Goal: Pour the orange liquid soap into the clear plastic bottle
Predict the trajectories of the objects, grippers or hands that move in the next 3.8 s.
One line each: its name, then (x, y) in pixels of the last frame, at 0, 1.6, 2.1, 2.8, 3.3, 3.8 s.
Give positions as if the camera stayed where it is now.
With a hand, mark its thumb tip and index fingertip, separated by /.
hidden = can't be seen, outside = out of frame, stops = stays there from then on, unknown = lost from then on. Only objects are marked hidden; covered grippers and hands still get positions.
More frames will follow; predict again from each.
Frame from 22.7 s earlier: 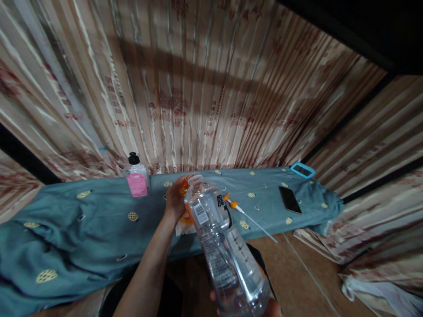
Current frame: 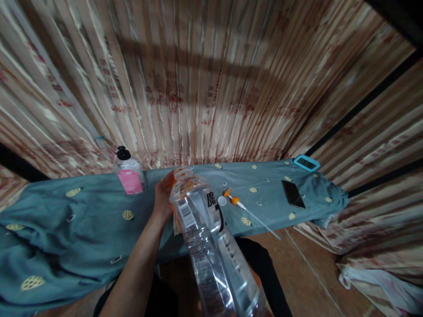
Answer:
right hand: (226, 244)/(217, 232) (232, 249)/(223, 231) (232, 242)/(220, 229) (233, 242)/(221, 227) (239, 268)/(227, 249) (232, 251)/(222, 236)

